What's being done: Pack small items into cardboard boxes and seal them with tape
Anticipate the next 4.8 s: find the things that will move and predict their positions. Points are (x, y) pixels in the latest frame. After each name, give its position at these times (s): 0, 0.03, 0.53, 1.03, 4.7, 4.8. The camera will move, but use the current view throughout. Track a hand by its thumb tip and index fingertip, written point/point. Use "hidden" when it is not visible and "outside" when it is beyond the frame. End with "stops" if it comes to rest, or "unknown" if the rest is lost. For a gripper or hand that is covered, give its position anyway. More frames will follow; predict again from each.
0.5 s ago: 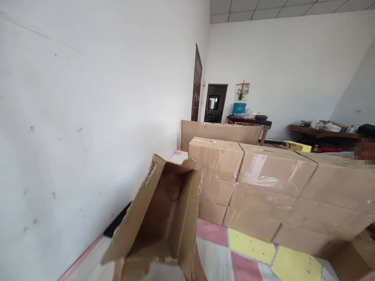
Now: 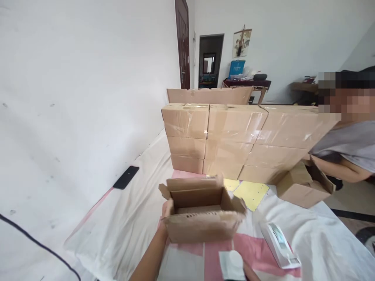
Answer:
small open-flap cardboard box: hidden hidden (217, 226) (210, 222) (213, 231) (216, 235)
green and white packet: (232, 266) (234, 264) (268, 228) (210, 225) (217, 232) (214, 233)

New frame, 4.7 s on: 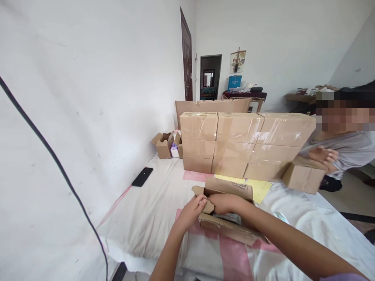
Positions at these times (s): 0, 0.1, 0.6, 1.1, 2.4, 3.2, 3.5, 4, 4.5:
small open-flap cardboard box: (227, 212) (229, 214) (225, 213) (225, 214) (225, 216) (221, 217) stops
left hand: (206, 200)/(209, 201) (206, 201)/(209, 195) (196, 221)/(208, 194) unknown
right hand: (214, 213)/(210, 212) (220, 204)/(214, 201) (254, 211)/(246, 210) (255, 211)/(248, 211) (260, 214)/(256, 212) (277, 231)/(253, 207) (277, 239)/(257, 209) (258, 225)/(254, 208) (263, 234)/(257, 218)

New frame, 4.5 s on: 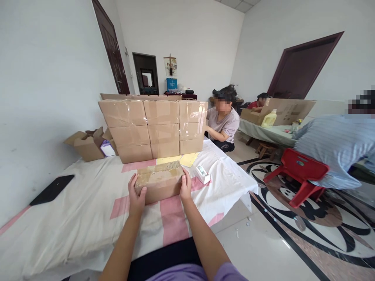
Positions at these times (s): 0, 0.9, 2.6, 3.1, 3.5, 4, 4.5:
small open-flap cardboard box: (160, 183) (162, 179) (153, 179) stops
strip of clear tape: hidden hidden hidden hidden hidden (170, 161) (188, 171)
left hand: (143, 185)/(137, 175) (118, 184)/(115, 177) unknown
right hand: (184, 175)/(182, 169) (174, 183)/(183, 169) unknown

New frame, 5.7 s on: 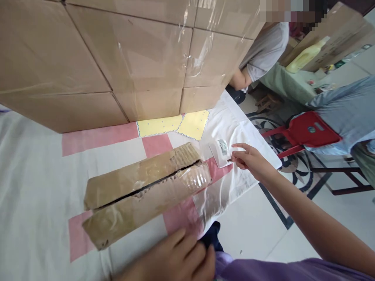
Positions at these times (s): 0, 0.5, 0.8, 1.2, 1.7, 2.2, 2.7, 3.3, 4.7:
left hand: (211, 239)/(219, 234) (235, 168)/(233, 153) (230, 163)/(231, 153) (231, 166)/(230, 154) (229, 163)/(229, 155) (226, 161)/(228, 153) (227, 161)/(228, 157) (226, 162)/(228, 158) (223, 164)/(227, 153)
right hand: (231, 154)/(231, 146) (235, 157)/(239, 156) (235, 159)/(239, 159) (237, 162)/(241, 162) (233, 162)/(234, 159) (232, 157)/(231, 158) (235, 159)/(235, 160) (236, 159)/(235, 160) (233, 167)/(232, 167)

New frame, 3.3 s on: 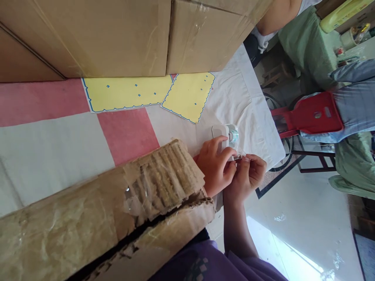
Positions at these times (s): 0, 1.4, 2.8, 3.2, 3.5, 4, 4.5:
strip of clear tape: (238, 158) (236, 162) (237, 167) (238, 166) (236, 166) stops
left hand: (231, 160)/(235, 154) (227, 162)/(236, 147) (228, 163)/(241, 154) (231, 163)/(240, 152) (233, 162)/(240, 145) stops
right hand: (246, 158)/(245, 159) (240, 166)/(238, 167) (242, 170)/(241, 167) (249, 160)/(236, 170) (238, 162)/(238, 173) (238, 167)/(237, 176) (237, 168)/(235, 178)

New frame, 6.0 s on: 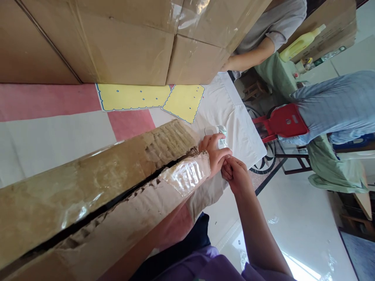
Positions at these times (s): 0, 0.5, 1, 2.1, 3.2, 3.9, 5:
small white carton with green print: (221, 136) (223, 134) (224, 135) (232, 141) (237, 149) (239, 149) (257, 175)
left hand: (224, 153)/(231, 155) (227, 154)/(232, 155) (226, 152)/(230, 157) (227, 157)/(231, 157) (226, 158)/(230, 156) (225, 159)/(232, 155) (248, 195)/(241, 183)
right hand: (225, 155)/(226, 164) (227, 154)/(228, 166) (228, 155)/(228, 166) (231, 159)/(228, 165) (232, 159)/(229, 167) (230, 159)/(228, 168) (250, 209)/(235, 206)

